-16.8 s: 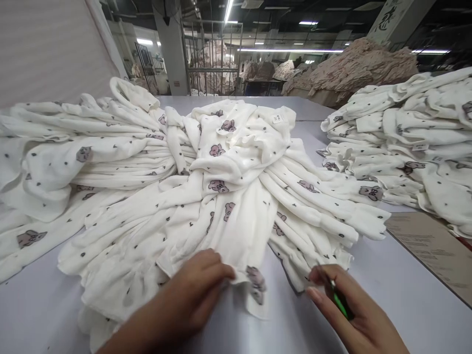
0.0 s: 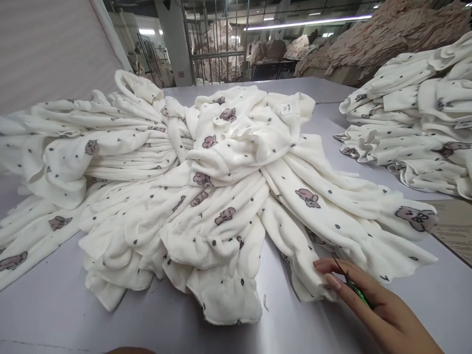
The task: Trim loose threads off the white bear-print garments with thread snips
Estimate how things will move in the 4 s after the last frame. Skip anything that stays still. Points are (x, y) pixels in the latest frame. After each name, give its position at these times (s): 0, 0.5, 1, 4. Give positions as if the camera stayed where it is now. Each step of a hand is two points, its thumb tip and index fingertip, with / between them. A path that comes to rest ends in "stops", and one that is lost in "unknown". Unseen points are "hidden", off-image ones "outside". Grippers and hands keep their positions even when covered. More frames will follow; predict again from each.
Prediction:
green thread snips: (355, 286) (349, 287) (334, 302) hidden
white bear-print garment: (296, 251) (295, 250) (279, 244) (232, 239)
right hand: (331, 277)/(320, 268) (329, 281)/(321, 272) (300, 285)/(295, 267) unknown

